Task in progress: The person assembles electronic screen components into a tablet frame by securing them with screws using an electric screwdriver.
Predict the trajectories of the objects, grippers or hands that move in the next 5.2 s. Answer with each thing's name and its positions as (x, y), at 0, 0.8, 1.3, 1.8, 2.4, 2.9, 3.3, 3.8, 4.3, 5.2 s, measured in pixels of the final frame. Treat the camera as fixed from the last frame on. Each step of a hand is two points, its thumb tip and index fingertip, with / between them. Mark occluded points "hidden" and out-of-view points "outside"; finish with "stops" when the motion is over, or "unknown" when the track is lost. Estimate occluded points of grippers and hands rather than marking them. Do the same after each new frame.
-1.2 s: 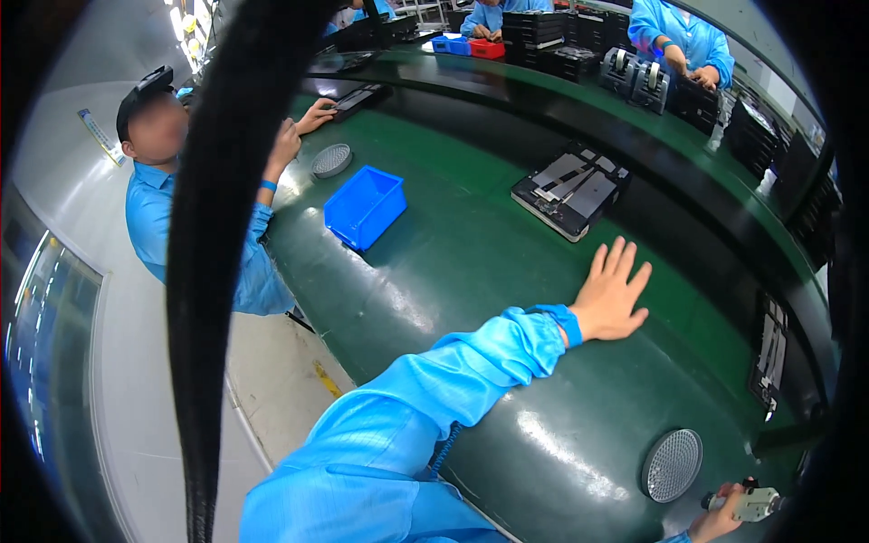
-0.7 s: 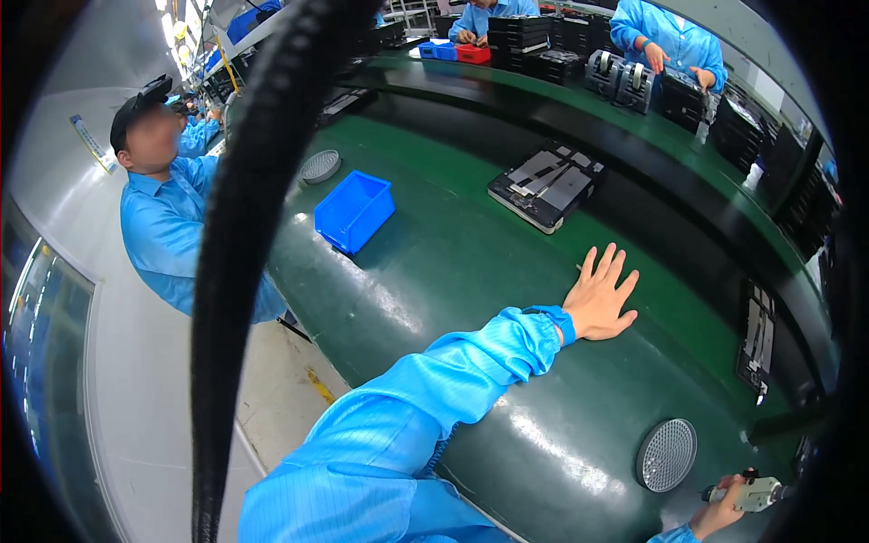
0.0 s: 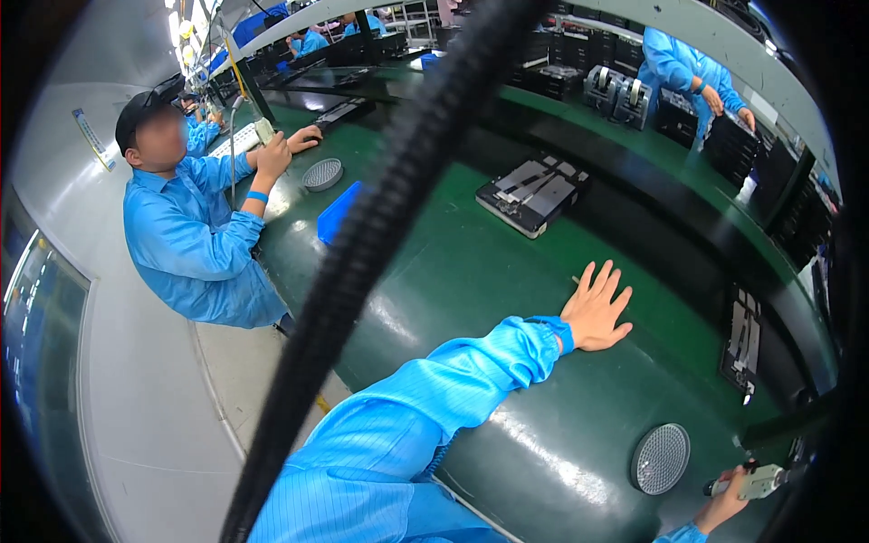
black tablet frame with silver panels: (741, 339) (741, 339) (741, 333) (731, 319) (625, 399) (611, 419) (624, 408) (629, 414) (629, 412) (628, 419)
pale green electric screwdriver: (758, 482) (752, 495) (755, 499) (758, 503) (761, 509) (761, 512) (763, 503) hidden (761, 501) (759, 503)
right hand: (743, 469)/(751, 460) (740, 483)/(754, 480) unknown

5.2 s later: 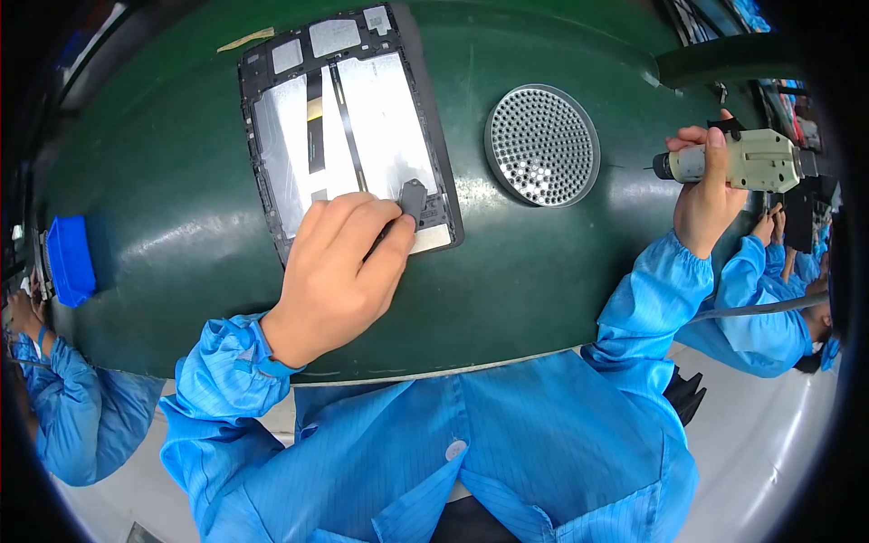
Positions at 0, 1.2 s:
left hand: (399, 246)/(409, 218) (411, 270)/(415, 251)

